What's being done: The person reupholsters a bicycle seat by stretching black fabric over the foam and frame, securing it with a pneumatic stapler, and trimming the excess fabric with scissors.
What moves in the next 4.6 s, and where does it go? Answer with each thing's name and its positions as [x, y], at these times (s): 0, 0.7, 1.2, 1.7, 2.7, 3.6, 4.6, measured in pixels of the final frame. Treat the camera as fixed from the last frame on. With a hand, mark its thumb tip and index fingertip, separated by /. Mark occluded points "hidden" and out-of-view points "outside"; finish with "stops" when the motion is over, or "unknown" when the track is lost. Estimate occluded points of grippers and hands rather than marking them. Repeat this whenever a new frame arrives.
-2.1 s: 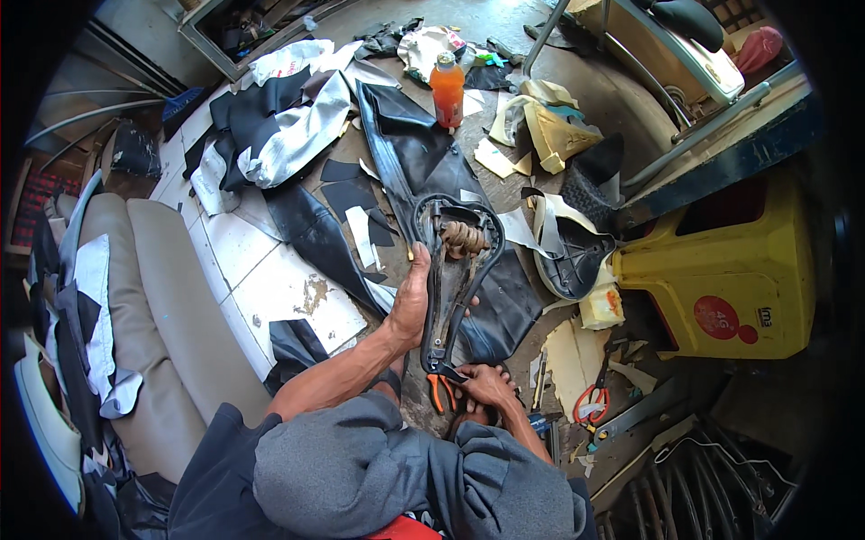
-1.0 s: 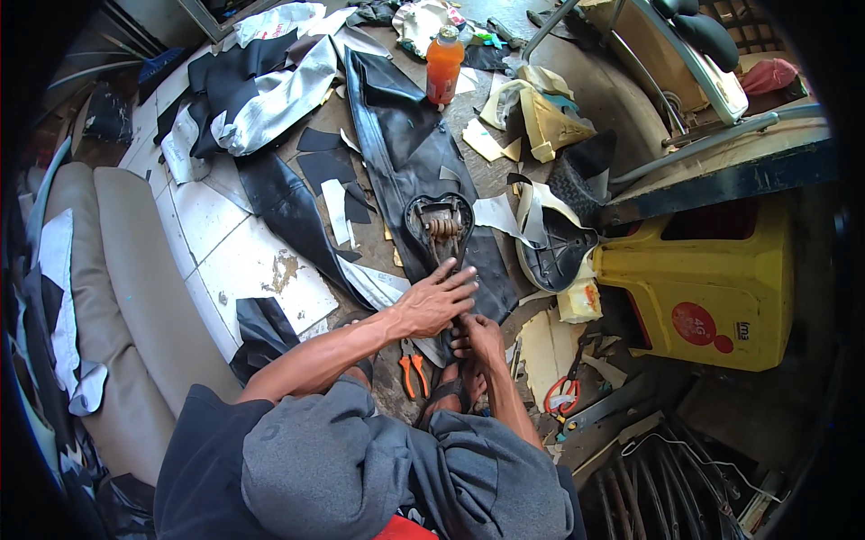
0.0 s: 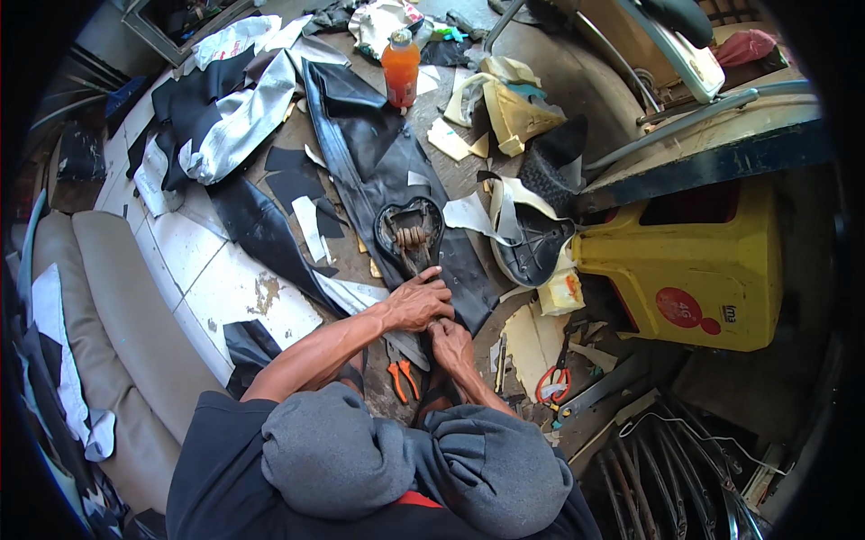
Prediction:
left hand: [431, 318]/[446, 319] [434, 322]/[440, 314] [434, 319]/[437, 311] [428, 322]/[442, 289] [427, 313]/[446, 298] [427, 319]/[435, 308] [426, 291]/[446, 270]
right hand: [433, 323]/[434, 329] [492, 414]/[507, 407] [498, 429]/[527, 410] [472, 339]/[481, 342] [434, 313]/[443, 313] [511, 410]/[520, 399] [505, 419]/[518, 407]

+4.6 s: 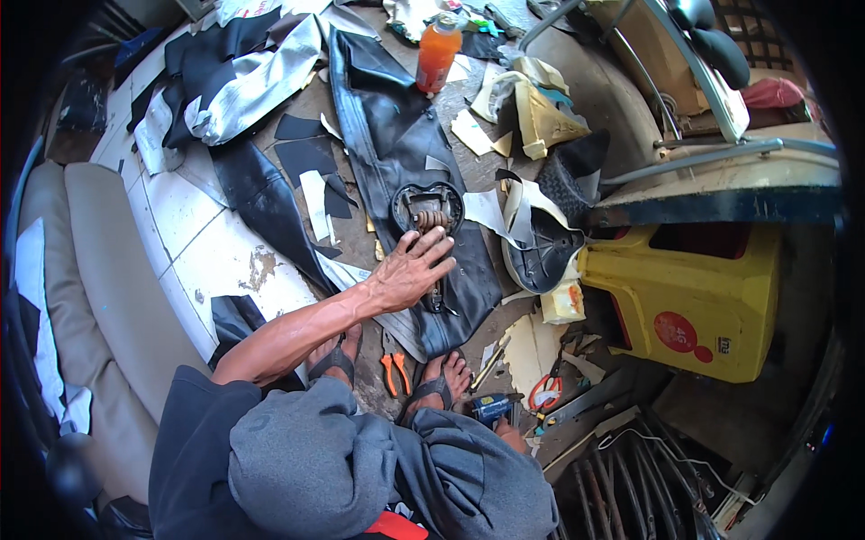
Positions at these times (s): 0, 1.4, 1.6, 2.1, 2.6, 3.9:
black bicycle seat with springs: [428, 232] [413, 231] [412, 230] [427, 238] [429, 257] [429, 260]
left hand: [428, 282]/[451, 263] [410, 281]/[404, 273] [408, 288]/[397, 270] [396, 302]/[396, 281] [390, 308]/[397, 288] [392, 293]/[385, 288]
right hand: [491, 419]/[504, 409] [395, 326]/[400, 308] [409, 312]/[413, 290] [420, 287]/[412, 276] [413, 303]/[411, 294] [401, 288]/[404, 285]

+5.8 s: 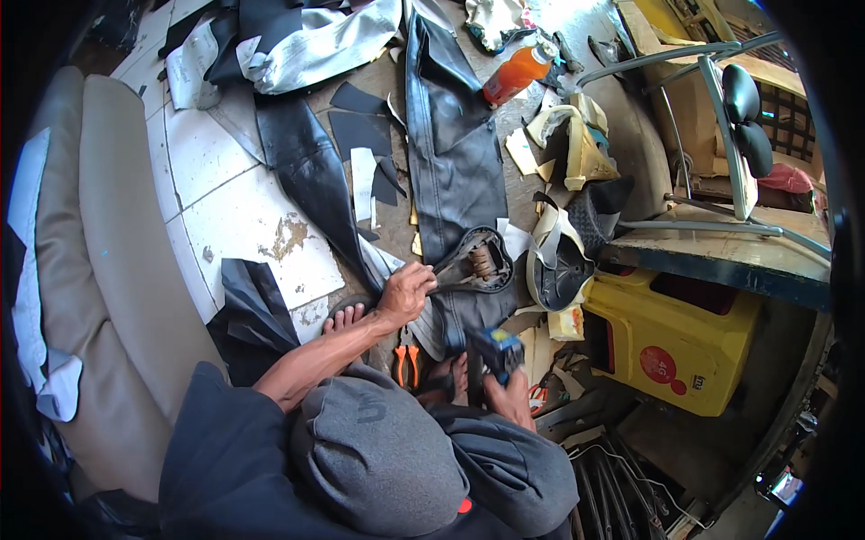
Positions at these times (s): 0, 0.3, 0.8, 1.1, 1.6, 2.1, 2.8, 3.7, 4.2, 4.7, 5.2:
black bicycle seat with springs: [468, 267] [470, 266] [471, 274] [473, 281] [472, 282] [476, 277] [477, 278] [477, 281] [469, 271] [458, 237] [456, 241]
blue pneumatic stapler: [496, 351] [464, 307] [454, 314] [455, 323] [447, 318] [459, 314] [452, 314] [490, 338] hidden hidden hidden
yellow utility knife: hidden hidden hidden hidden hidden hidden hidden hidden [490, 367] [490, 367] [490, 334]
left hand: [431, 281]/[431, 276] [429, 284]/[433, 281] [425, 292]/[435, 286] [429, 299]/[434, 278] [426, 299]/[434, 275] [424, 303]/[442, 274] [423, 303]/[442, 275] [429, 306]/[444, 272] [431, 303]/[435, 265] [450, 280]/[432, 254] [443, 263]/[438, 263]
right hand: [490, 384]/[495, 374] [457, 336]/[462, 330] [445, 337]/[458, 334] [445, 345]/[457, 346] [437, 337]/[449, 340] [445, 335]/[457, 337] [442, 337]/[453, 339] [468, 361]/[474, 362] [443, 355]/[455, 356] [449, 356]/[461, 355] [481, 341]/[492, 328]

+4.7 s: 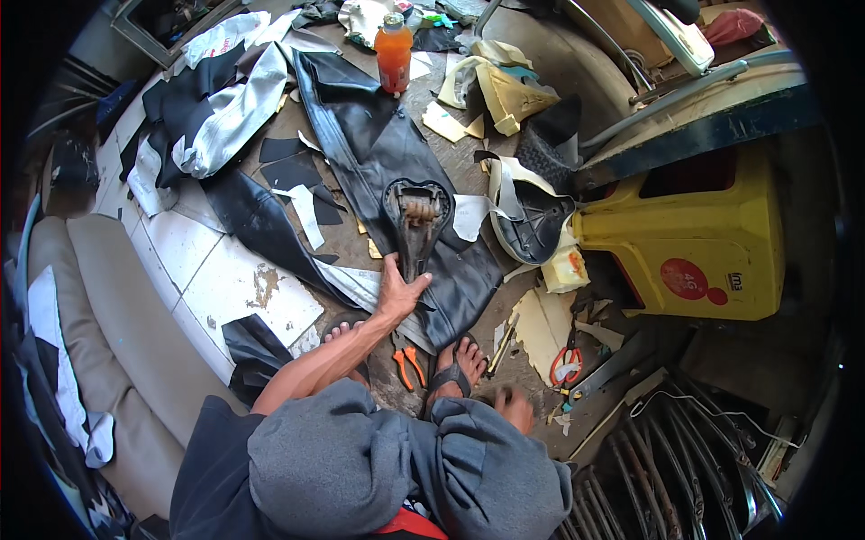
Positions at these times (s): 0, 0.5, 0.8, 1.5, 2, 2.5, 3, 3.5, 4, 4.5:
yellow utility knife: [501, 348] [478, 312] [455, 292] [447, 280] [444, 278] [446, 286] [448, 285] [445, 282] [453, 286] hidden
left hand: [425, 273]/[401, 256] [409, 260]/[410, 261] [424, 267]/[418, 252] [431, 269]/[430, 263] [430, 271]/[428, 265] [428, 269]/[425, 265] [416, 248]/[407, 221] [419, 247]/[409, 220] [416, 252]/[409, 231] [437, 310]/[451, 283]
right hand: [463, 348]/[477, 343] [470, 322]/[480, 305] [449, 305]/[457, 283] [452, 296]/[455, 277] [451, 296]/[452, 281] [450, 307]/[452, 292] [449, 304]/[454, 285] [451, 306]/[457, 292] [463, 307]/[466, 295] [501, 333]/[515, 320]

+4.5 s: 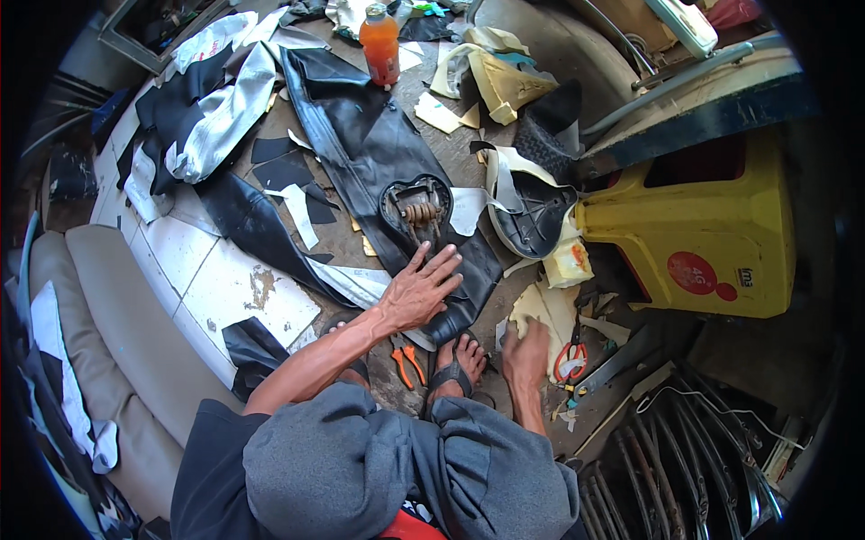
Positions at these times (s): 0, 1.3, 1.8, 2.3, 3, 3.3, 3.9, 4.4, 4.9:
black bicycle seat with springs: [420, 228] [414, 236] [417, 234] [421, 233] [426, 233] [424, 234] [424, 236] [439, 241] [430, 230]
blue pneumatic stapler: hidden hidden hidden hidden hidden [477, 350] [451, 333] [447, 331] [458, 336]
left hand: [441, 306]/[455, 278] [432, 310]/[446, 297] [435, 306]/[449, 304] [446, 308]/[448, 296] [446, 301]/[449, 291] [442, 300]/[446, 290] [439, 302]/[443, 293] [436, 308]/[447, 298] [433, 303]/[441, 288]
right hand: [507, 329]/[522, 316] [446, 312]/[445, 326] [440, 303]/[440, 321] [494, 392]/[500, 391] [458, 361]/[471, 349] [486, 373]/[489, 341] [465, 355]/[469, 324] [460, 354]/[472, 330] [467, 363]/[474, 335]

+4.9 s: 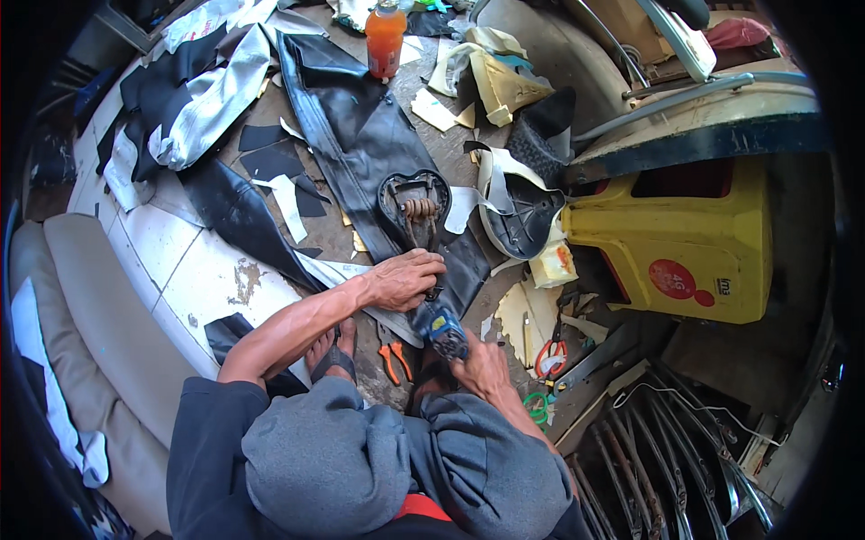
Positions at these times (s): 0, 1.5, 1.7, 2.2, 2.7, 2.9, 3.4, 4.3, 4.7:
blue pneumatic stapler: [445, 332] hidden hidden hidden hidden hidden [493, 399] [442, 330] [442, 325]
left hand: [421, 299]/[429, 285] [418, 303]/[429, 299] [417, 306]/[429, 302] [421, 304]/[438, 282] [422, 301]/[437, 296] [424, 303]/[435, 300] [425, 304]/[425, 302] stops
right hand: [455, 359]/[460, 331] [450, 304]/[449, 314] [449, 298]/[458, 302] [432, 298]/[440, 304] [426, 304]/[433, 299] [430, 304]/[435, 299] [480, 386]/[487, 383] [463, 354]/[458, 314] [464, 348]/[456, 309]

